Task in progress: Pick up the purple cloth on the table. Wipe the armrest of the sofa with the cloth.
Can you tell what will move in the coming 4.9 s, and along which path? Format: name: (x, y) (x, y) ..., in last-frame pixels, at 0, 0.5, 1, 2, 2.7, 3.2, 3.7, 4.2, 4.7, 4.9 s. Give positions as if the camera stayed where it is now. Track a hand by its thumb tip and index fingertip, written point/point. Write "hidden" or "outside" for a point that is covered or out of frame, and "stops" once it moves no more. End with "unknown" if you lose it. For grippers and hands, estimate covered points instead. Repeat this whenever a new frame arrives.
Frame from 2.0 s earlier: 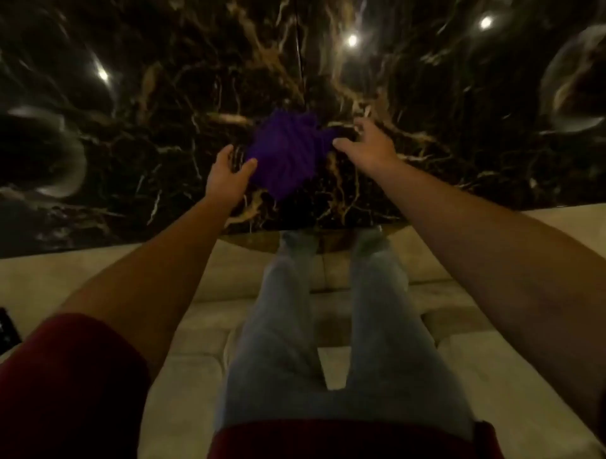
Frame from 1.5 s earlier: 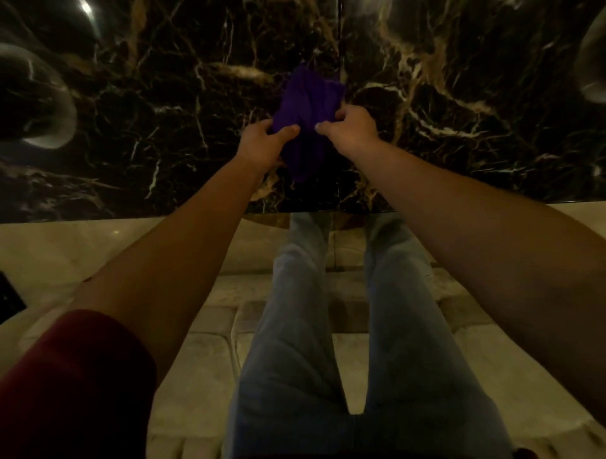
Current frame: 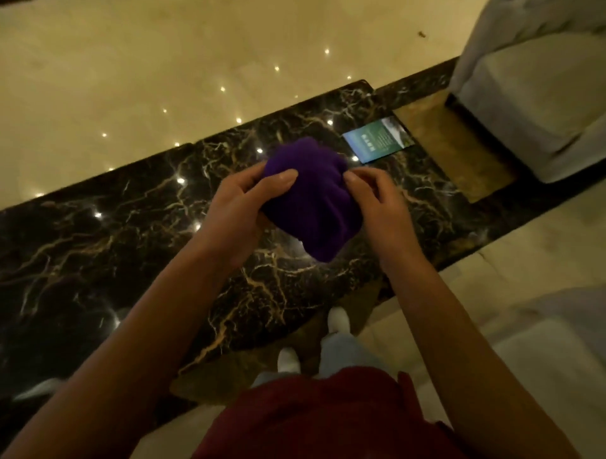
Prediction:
purple cloth: (312, 197) (506, 222) outside outside outside outside outside outside outside outside
left hand: (289, 179)/(300, 163) (509, 199)/(518, 180) outside outside outside outside outside outside outside outside
right hand: (349, 176)/(344, 174) (530, 205)/(505, 203) outside outside outside outside outside outside outside outside

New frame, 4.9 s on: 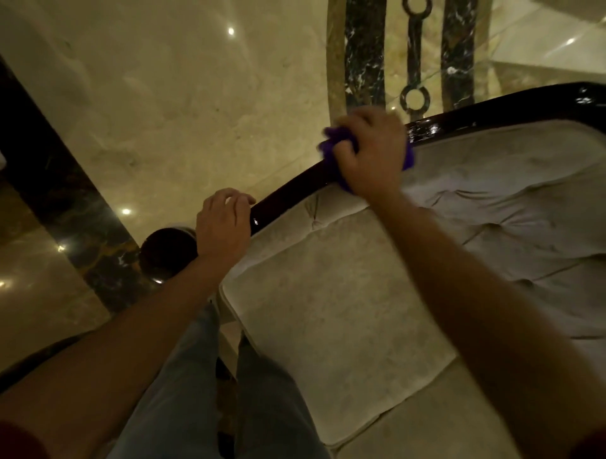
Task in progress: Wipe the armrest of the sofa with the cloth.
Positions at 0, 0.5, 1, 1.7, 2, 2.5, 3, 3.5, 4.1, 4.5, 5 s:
purple cloth: (360, 154) (487, 116) (419, 132) (507, 108) (503, 110) outside outside outside outside outside (543, 227)
left hand: (237, 201)/(250, 205) (250, 186)/(261, 188) (257, 180)/(259, 194) (376, 126)/(349, 152) (404, 110)/(379, 128) (426, 103)/(401, 123) (505, 79)/(481, 98) (509, 77)/(481, 101) (507, 78)/(480, 103) (522, 73)/(483, 98) (434, 148)/(424, 120)
right hand: (340, 140)/(342, 129) (468, 94)/(478, 93) (398, 124)/(407, 115) (479, 93)/(490, 84) (474, 95)/(488, 75) outside outside outside (601, 65)/(605, 67) outside (542, 196)/(544, 187)

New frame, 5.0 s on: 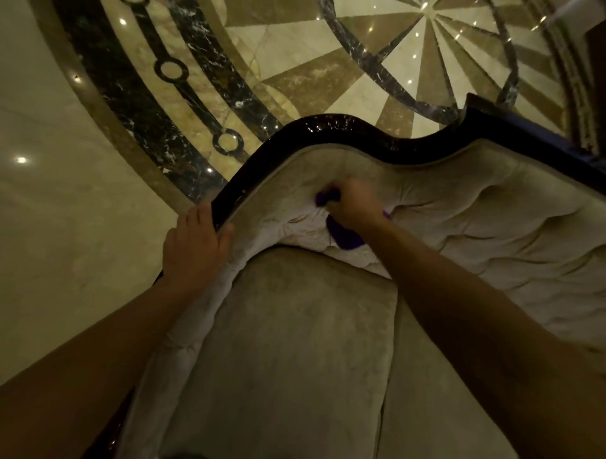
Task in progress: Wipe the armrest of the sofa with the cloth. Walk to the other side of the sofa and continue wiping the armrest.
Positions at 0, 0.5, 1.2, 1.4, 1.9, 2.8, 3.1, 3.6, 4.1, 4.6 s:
purple cloth: (347, 222) (357, 370) outside outside outside outside outside outside outside outside
left hand: (229, 226)/(207, 208) (332, 384)/(315, 355) outside outside outside outside outside outside outside outside
right hand: (329, 203)/(327, 194) (357, 338)/(356, 331) outside outside outside outside outside outside outside outside

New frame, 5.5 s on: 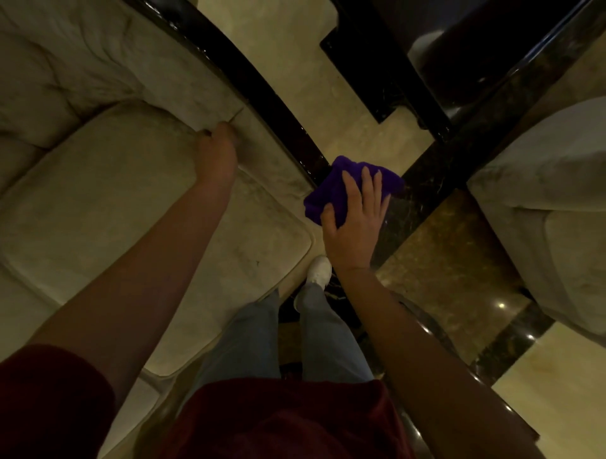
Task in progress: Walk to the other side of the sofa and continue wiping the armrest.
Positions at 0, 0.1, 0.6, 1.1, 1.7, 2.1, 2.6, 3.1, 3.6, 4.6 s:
purple cloth: (348, 191) (335, 186) (275, 122) (235, 89) (190, 31) outside outside outside outside outside
left hand: (224, 127)/(234, 134) (222, 127)/(233, 135) (108, 67)/(92, 55) (123, 40)/(92, 15) outside (73, 43)/outside (86, 44)/outside (85, 40)/outside (62, 36)/outside unknown
right hand: (329, 202)/(346, 175) (320, 193)/(338, 166) (253, 121)/(287, 85) (227, 95)/(245, 36) (180, 46)/outside (137, 9)/outside outside outside outside outside

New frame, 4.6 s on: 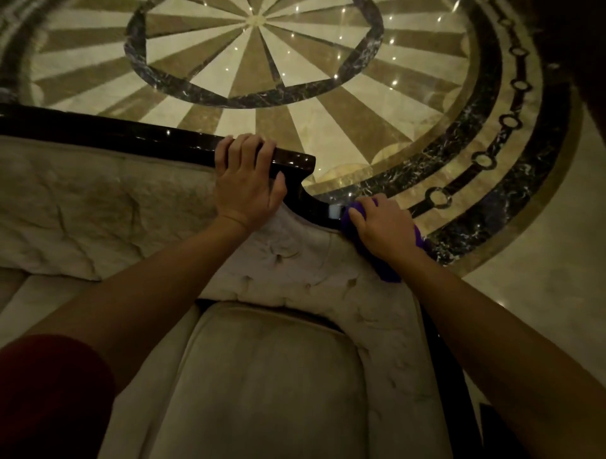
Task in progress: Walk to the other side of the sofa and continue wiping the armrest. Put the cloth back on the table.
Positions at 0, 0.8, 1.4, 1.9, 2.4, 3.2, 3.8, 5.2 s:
purple cloth: (381, 241) (297, 219) (411, 290) outside outside hidden outside outside
left hand: (277, 171)/(266, 143) (276, 167)/(266, 139) (278, 177)/(266, 143) (336, 393)/(323, 357) outside unknown
right hand: (353, 208)/(360, 201) (311, 167)/(299, 178) (424, 265)/(442, 263) (469, 446)/(487, 440) outside unknown

